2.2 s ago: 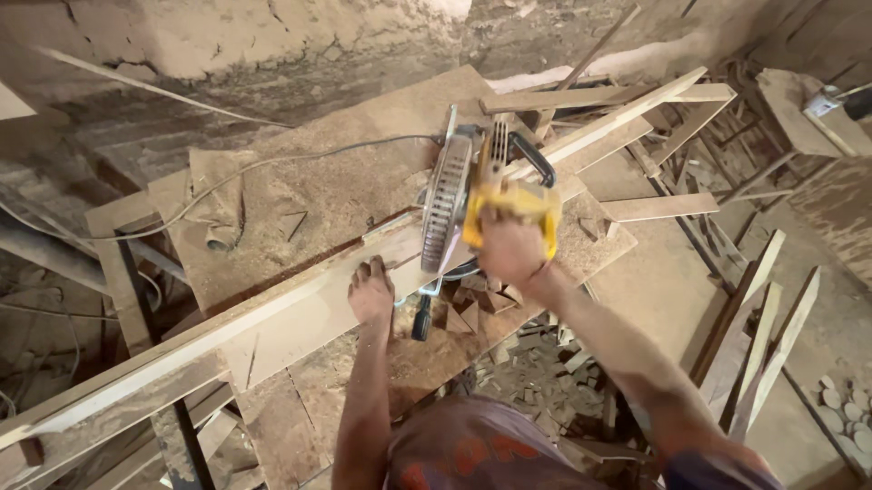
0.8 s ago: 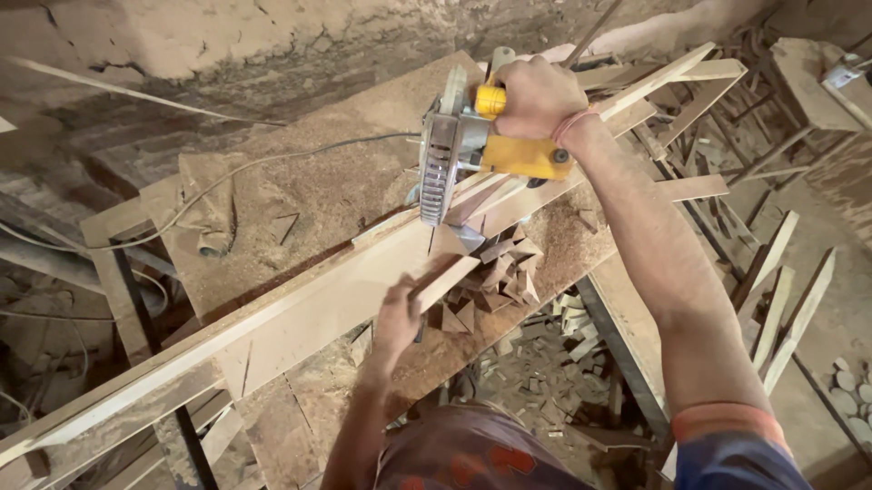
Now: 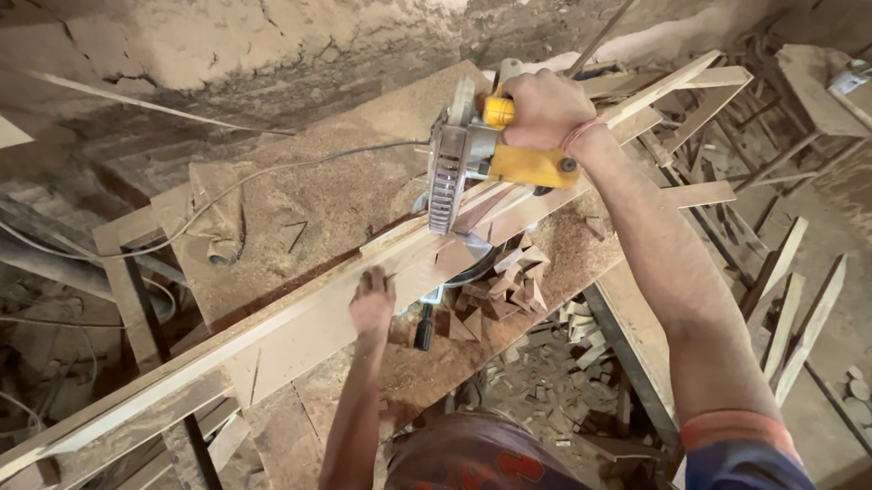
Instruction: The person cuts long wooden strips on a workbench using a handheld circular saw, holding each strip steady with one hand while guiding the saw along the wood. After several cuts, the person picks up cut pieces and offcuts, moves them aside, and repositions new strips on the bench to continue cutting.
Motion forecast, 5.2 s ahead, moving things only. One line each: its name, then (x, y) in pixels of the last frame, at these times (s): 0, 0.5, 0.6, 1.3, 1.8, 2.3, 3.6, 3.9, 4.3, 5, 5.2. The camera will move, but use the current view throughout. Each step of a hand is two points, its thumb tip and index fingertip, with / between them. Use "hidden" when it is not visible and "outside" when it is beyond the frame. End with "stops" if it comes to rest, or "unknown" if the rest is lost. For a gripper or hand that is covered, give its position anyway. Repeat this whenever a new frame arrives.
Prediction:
yellow miter saw: (496, 154) (497, 153) (496, 156) (484, 197) (480, 217) (479, 221) (491, 153) (494, 153) (492, 153) (473, 179) (468, 198)
short wooden strip: (409, 263) (415, 249) (411, 252) (402, 257) (397, 261) (397, 260) (413, 254) (419, 245) (413, 250) (410, 247) (406, 246)
left hand: (390, 269)/(379, 261) (409, 262)/(398, 253) (404, 270)/(394, 253) (388, 272)/(389, 253) (391, 271)/(389, 255) (392, 267)/(388, 251) (402, 264)/(394, 252) (423, 251)/(413, 240) (403, 264)/(412, 241) (413, 259)/(414, 234) (416, 260)/(416, 242)
right hand: (508, 134)/(509, 108) (509, 141)/(521, 127) (506, 141)/(513, 122) (500, 226)/(497, 206) (483, 257)/(483, 237) (473, 275)/(477, 245) (511, 132)/(507, 110) (513, 131)/(513, 110) (514, 135)/(530, 125) (507, 197)/(505, 179) (495, 233)/(494, 204)

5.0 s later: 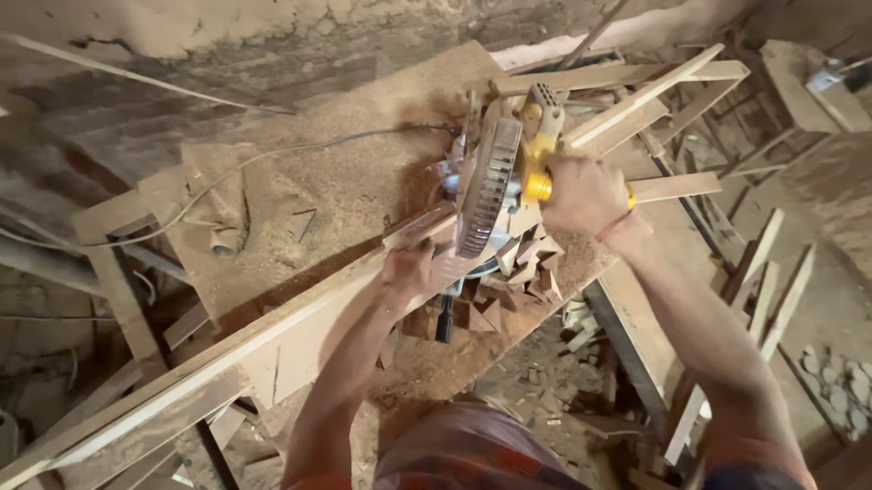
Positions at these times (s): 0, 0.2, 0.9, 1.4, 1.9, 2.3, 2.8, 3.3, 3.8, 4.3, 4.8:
yellow miter saw: (518, 177) (514, 195) (511, 211) (512, 179) (527, 144) (521, 143) (521, 146) (519, 147) (520, 147) (523, 154) (520, 208)
short wooden strip: (435, 241) (431, 240) (425, 241) (430, 239) (465, 255) (435, 253) (444, 238) (448, 236) (443, 235) stops
left hand: (438, 253)/(440, 228) (442, 255)/(442, 236) (430, 243)/(439, 234) (432, 255)/(436, 231) (470, 269)/(463, 255) (421, 246)/(406, 241) (443, 246)/(438, 232) (451, 247)/(444, 223) (426, 264)/(440, 227) (430, 260)/(439, 224) (434, 266)/(440, 224)
right hand: (554, 196)/(551, 178) (537, 232)/(536, 202) (506, 256)/(522, 242) (541, 215)/(538, 184) (538, 131)/(551, 102) (551, 119)/(547, 93) (552, 120)/(543, 93) (555, 125)/(553, 99) (547, 132)/(568, 118) (559, 143)/(562, 108) (539, 235)/(532, 204)

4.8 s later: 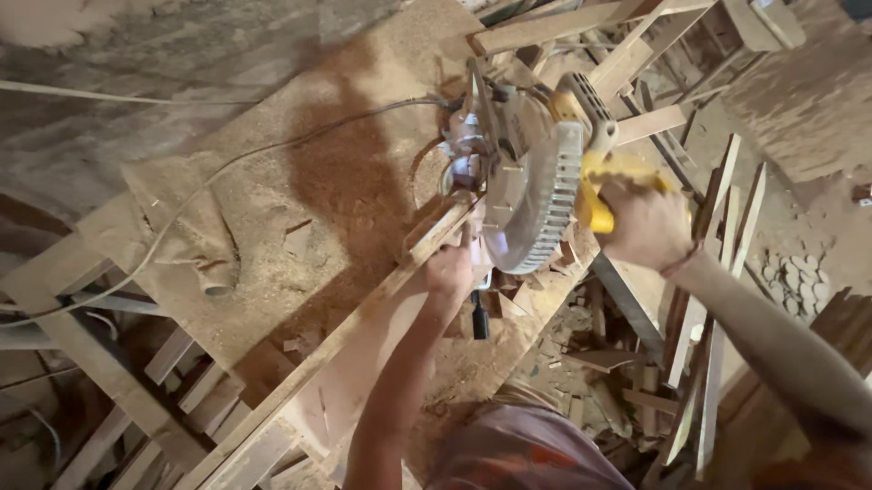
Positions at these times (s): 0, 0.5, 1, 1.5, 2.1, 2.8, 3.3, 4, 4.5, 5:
yellow miter saw: (565, 184) (566, 201) (564, 203) (563, 199) (566, 117) (561, 111) (559, 128) stops
left hand: (464, 256)/(465, 209) (469, 257)/(465, 222) (475, 248)/(474, 230) (476, 253)/(474, 244) (475, 257)/(466, 229) (472, 247)/(451, 261) (609, 357)/(597, 336) (557, 263)/(522, 228) (552, 251)/(530, 225) (552, 269)/(540, 230)
right hand: (608, 216)/(596, 182) (591, 249)/(593, 232) (578, 256)/(588, 244) (581, 255)/(586, 242) (625, 98)/(646, 59) (619, 81)/(630, 37) (846, 116)/(838, 117) (558, 285)/(570, 226) (572, 279)/(557, 219) (556, 268)/(556, 218)

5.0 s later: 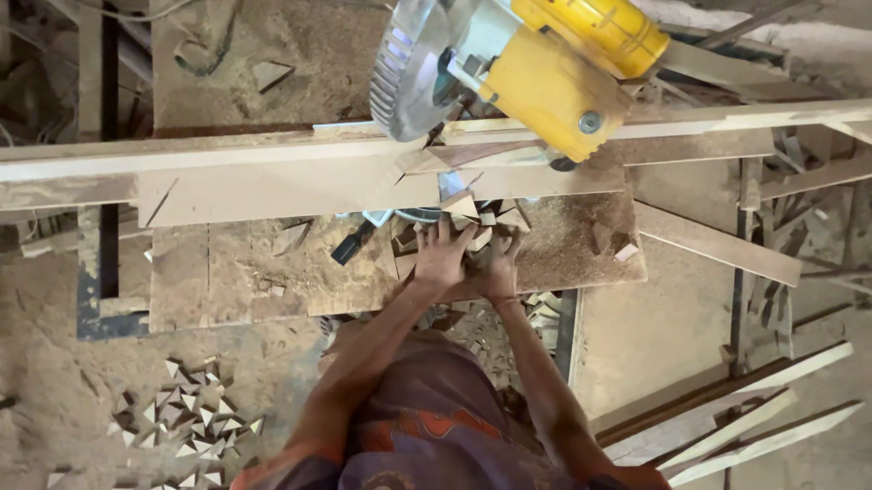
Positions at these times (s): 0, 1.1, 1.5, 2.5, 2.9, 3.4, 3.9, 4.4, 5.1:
bunch of triangular wood pieces: (480, 227) (488, 258) (304, 341) (186, 434) stops
bunch of triangular wood pieces: (406, 245) (406, 245) (406, 245) (406, 245) (406, 245) (452, 257) (457, 254) (454, 250) (461, 269)
left hand: (463, 262)/(478, 216) (493, 285)/(495, 240) (321, 355)/(293, 324) outside (282, 400)/(266, 379) (421, 314)/(402, 253) (449, 298)/(432, 234) (451, 272)/(422, 225) (435, 261)/(420, 231)
right hand: (455, 257)/(491, 209) (459, 280)/(492, 239) (309, 373)/(298, 328) outside/(176, 457) (330, 404)/(325, 367) (491, 256)/(519, 205) (454, 245)/(490, 203) (446, 246)/(471, 201) (466, 300)/(460, 274)

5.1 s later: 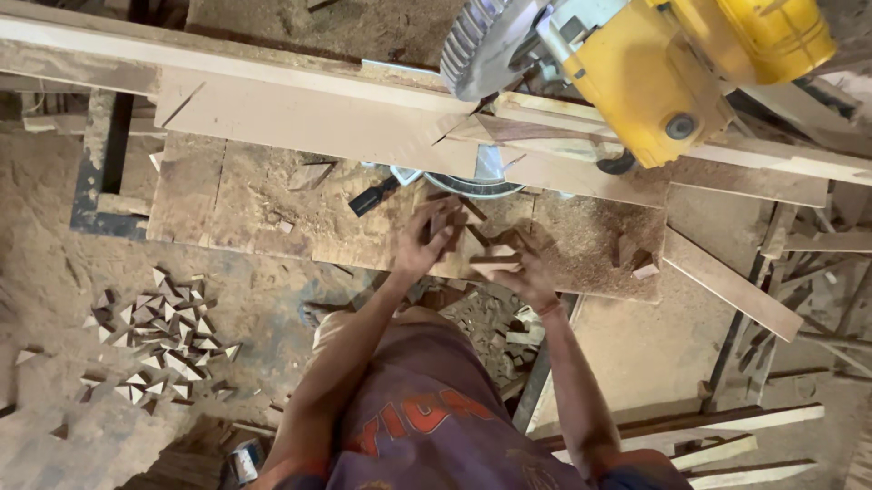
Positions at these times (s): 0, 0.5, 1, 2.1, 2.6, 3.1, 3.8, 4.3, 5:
bunch of triangular wood pieces: (477, 238) (482, 245) (472, 230) (216, 337) (144, 368) (144, 368) (144, 368) hidden hidden
long dark-edged wooden strip: (708, 425) (708, 425) (708, 425) (708, 425) (708, 425) (708, 425) (708, 425) (708, 425) outside
left hand: (455, 224)/(448, 190) (466, 225)/(458, 189) (461, 214)/(454, 178) (169, 338)/(155, 314) outside (236, 391)/(235, 404) (206, 333)/(245, 301) (199, 349)/(211, 340) (340, 358)/(330, 337)
right hand: (478, 269)/(478, 243) (473, 274)/(473, 242) (465, 251)/(454, 208) (181, 375)/(180, 349) (103, 430)/(106, 389) (413, 208)/(421, 198) (307, 271)/(295, 253) (310, 385)/(317, 348) (468, 462)/(478, 478)

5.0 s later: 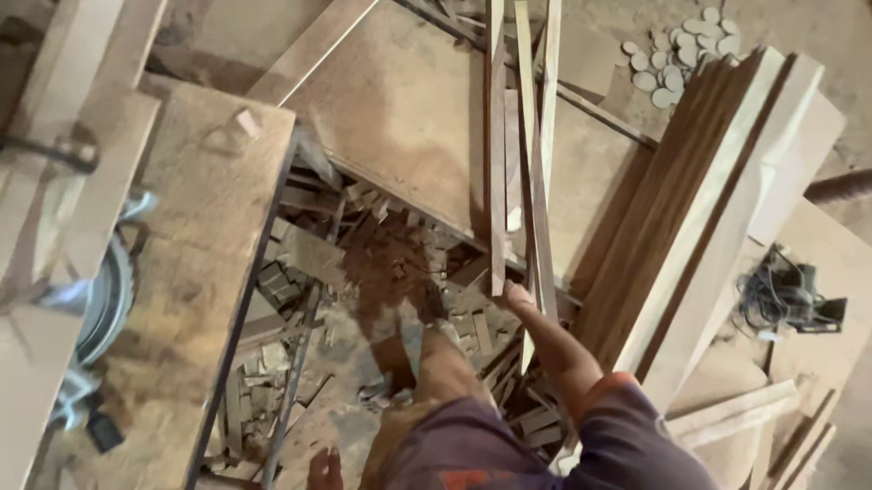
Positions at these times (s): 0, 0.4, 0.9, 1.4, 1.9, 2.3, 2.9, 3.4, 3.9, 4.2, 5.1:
long dark-edged wooden strip: (496, 143) (497, 139) (495, 145) (493, 139) (488, 155) (495, 161) (583, 190) (573, 151) stops
long pale wooden strip: hidden hidden (516, 129) (516, 129) (516, 129) (516, 129) (516, 129) (516, 129) (507, 111) (492, 126) (298, 355)
left hand: (336, 421)/(321, 427) (386, 352)/(368, 343) (469, 268)/(459, 270) (461, 262)/(451, 278) (445, 304)/(444, 322) (464, 310)/(467, 327) (423, 334)/(411, 332) (417, 353)/(405, 351) (415, 346)/(405, 347) (441, 262)/(426, 265) (315, 442)/(271, 426)
right hand: (475, 292)/(499, 281) (475, 273)/(491, 269) (458, 274)/(447, 263) (437, 311)/(429, 302) (449, 258)/(444, 261) (460, 235)/(463, 239) (557, 256)/(579, 261) (497, 214)/(518, 206) (471, 250)/(488, 244) (423, 319)/(402, 295) (322, 296)/(314, 319)

